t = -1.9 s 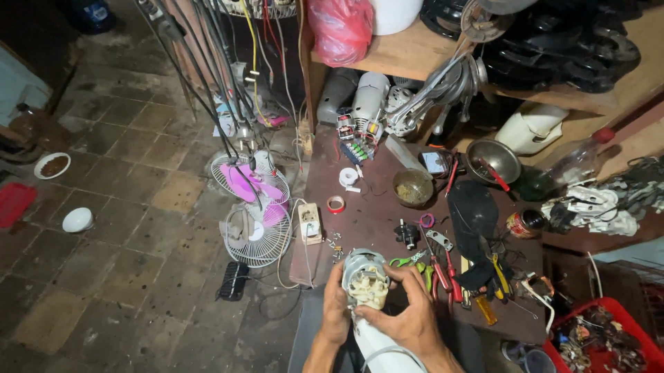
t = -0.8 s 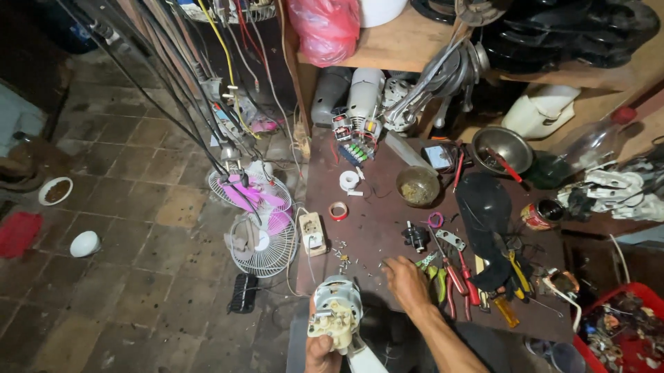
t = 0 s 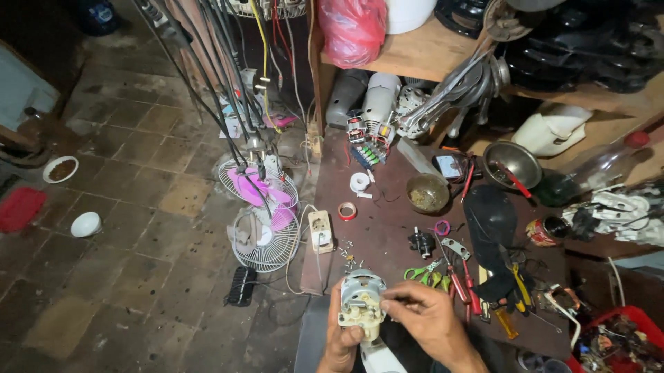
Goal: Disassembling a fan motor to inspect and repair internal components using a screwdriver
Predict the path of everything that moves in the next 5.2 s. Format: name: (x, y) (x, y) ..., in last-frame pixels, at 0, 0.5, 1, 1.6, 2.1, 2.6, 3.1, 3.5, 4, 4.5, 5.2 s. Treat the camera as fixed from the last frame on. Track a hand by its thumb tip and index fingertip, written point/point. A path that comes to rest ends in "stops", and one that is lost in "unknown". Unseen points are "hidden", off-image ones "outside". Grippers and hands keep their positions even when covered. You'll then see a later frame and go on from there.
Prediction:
fan motor with white gearbox and neck: (362, 304) (369, 308) (371, 306) (372, 302) (377, 304) (379, 300) stops
small metal screw: (380, 299) (376, 300) (376, 296) hidden hidden (388, 288) (388, 285) (389, 284) (391, 285) (393, 285) hidden
left hand: (360, 333)/(353, 276) (370, 334)/(363, 276) (371, 332)/(366, 275) (369, 319)/(368, 273) (374, 327)/(371, 275) (377, 318)/(373, 273) (383, 319)/(374, 272) stops
right hand: (388, 307)/(383, 300) (388, 304)/(382, 303) (382, 297)/(383, 292) (390, 298)/(378, 291) (395, 297)/(390, 293) (397, 292)/(390, 285) (394, 288)/(391, 286) (398, 288)/(392, 288) (397, 287)/(395, 286) (401, 289)/(396, 284) (457, 281)/(462, 272)

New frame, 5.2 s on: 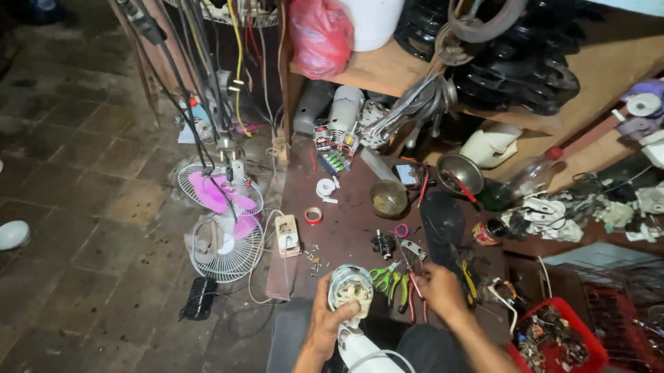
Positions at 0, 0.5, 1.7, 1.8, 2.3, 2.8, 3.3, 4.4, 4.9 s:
red-handled screwdriver: (414, 277) (426, 280) (384, 318) (382, 317) (382, 316) (381, 308) stops
left hand: (353, 308)/(342, 272) (357, 309)/(340, 273) (366, 310)/(339, 275) stops
right hand: (418, 278)/(421, 269) (430, 290)/(427, 277) (389, 359)/(388, 316) (391, 357)/(389, 315) (384, 352)/(388, 313) (393, 334)/(393, 319) (401, 325)/(403, 320) (385, 313)/(405, 314) (402, 323)/(403, 306)

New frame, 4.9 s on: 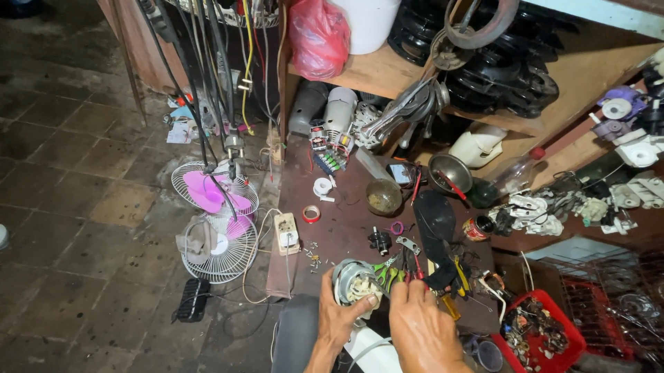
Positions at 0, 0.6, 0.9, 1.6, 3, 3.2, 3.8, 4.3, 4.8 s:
right hand: (406, 313)/(406, 297) (391, 314)/(408, 303) (395, 310)/(407, 317) (397, 310)/(412, 308) (405, 316)/(409, 298) (392, 310)/(410, 322) (397, 315)/(404, 312) (396, 315)/(401, 318) (390, 309)/(410, 329)

